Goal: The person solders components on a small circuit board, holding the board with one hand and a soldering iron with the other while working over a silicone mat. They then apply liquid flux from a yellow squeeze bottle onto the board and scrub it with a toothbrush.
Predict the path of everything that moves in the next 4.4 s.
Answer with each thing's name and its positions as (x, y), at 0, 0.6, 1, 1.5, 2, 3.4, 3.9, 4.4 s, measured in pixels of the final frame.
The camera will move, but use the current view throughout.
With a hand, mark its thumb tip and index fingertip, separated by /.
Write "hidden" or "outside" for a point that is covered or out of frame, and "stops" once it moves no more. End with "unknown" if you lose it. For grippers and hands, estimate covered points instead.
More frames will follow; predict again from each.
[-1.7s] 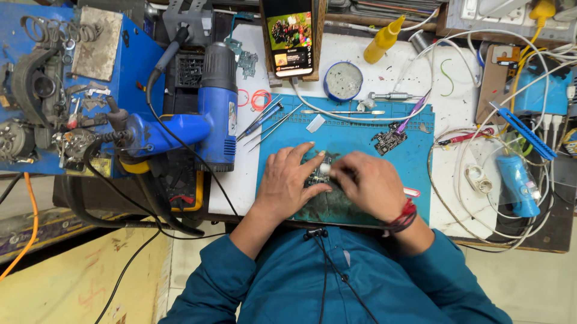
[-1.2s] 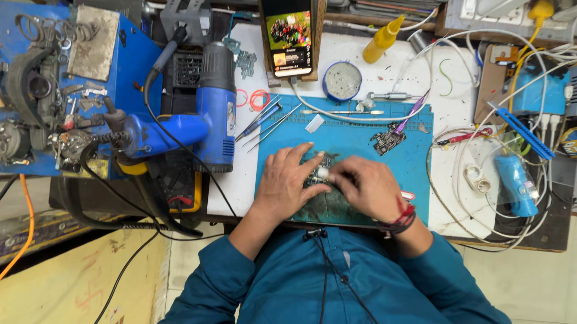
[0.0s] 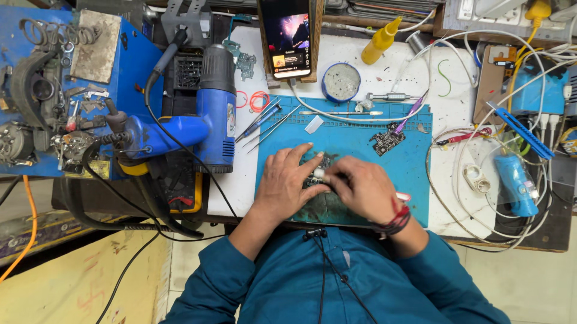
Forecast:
red and white toothbrush: (362, 185) (367, 183) (366, 181) (371, 180) (368, 180) (375, 180) stops

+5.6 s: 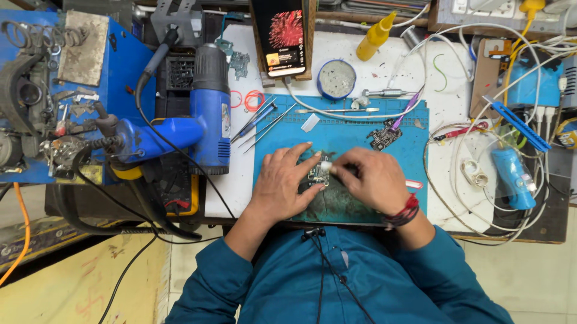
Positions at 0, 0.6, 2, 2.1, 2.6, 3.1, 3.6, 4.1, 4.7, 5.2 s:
red and white toothbrush: (372, 176) (367, 177) (382, 145) (382, 145) (382, 145) (382, 145) (382, 145) (382, 145) (366, 179) (369, 175)
yellow squeeze bottle: (375, 38) (375, 38) (373, 169) (380, 177) (378, 177) (378, 177) (414, 95) (383, 54) stops
right hand: (331, 174)/(336, 170) (329, 175)/(333, 172) (372, 184)/(378, 158) (378, 189)/(384, 167) (377, 190)/(383, 169) (377, 192)/(384, 171) (404, 113)/(419, 81) (374, 80)/(406, 49) (337, 180)/(327, 173) (339, 178)/(327, 171)

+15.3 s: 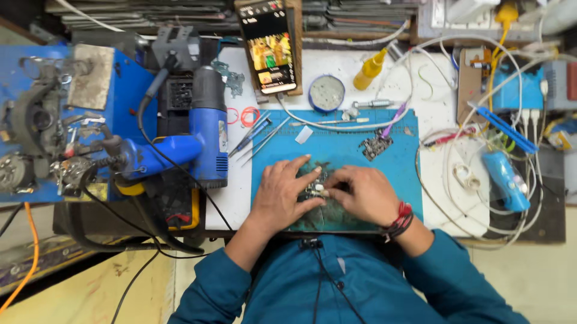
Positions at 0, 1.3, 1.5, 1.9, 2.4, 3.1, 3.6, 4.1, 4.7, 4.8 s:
red and white toothbrush: (361, 196) (379, 171) stops
yellow squeeze bottle: (370, 69) (374, 191) (372, 189) (370, 192) (364, 186) (367, 178) (367, 178) (363, 179) (370, 179) (370, 180)
right hand: (323, 191)/(324, 185) (384, 202)/(379, 178) (385, 201)/(378, 180) (385, 202)/(374, 183) (377, 198)/(368, 178) (379, 190)/(374, 171) (378, 190)/(373, 171) (372, 192)/(368, 173) (379, 190)/(377, 171) (379, 191)/(377, 172)

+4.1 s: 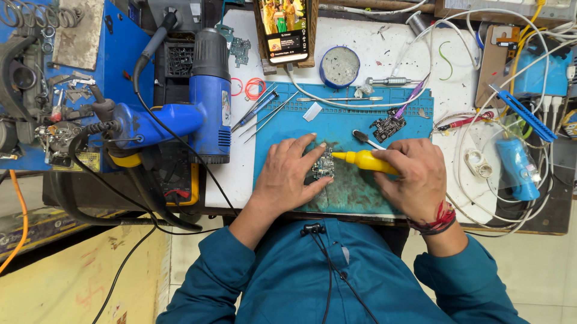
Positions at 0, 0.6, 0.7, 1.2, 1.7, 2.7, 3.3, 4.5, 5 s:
red and white toothbrush: (388, 153) (388, 153) (388, 153) (388, 153) (388, 153) (384, 162) (382, 161) (375, 160) (374, 160)
yellow squeeze bottle: (371, 161) (378, 161) (378, 162) (398, 114) (388, 40) stops
right hand: (377, 175)/(375, 155) (384, 174)/(384, 153) (385, 175)/(384, 154) (388, 130)/(405, 110) (378, 67)/(408, 34) (355, 156)/(355, 143) (358, 152)/(349, 138) (337, 158)/(335, 152) (334, 164)/(332, 158)

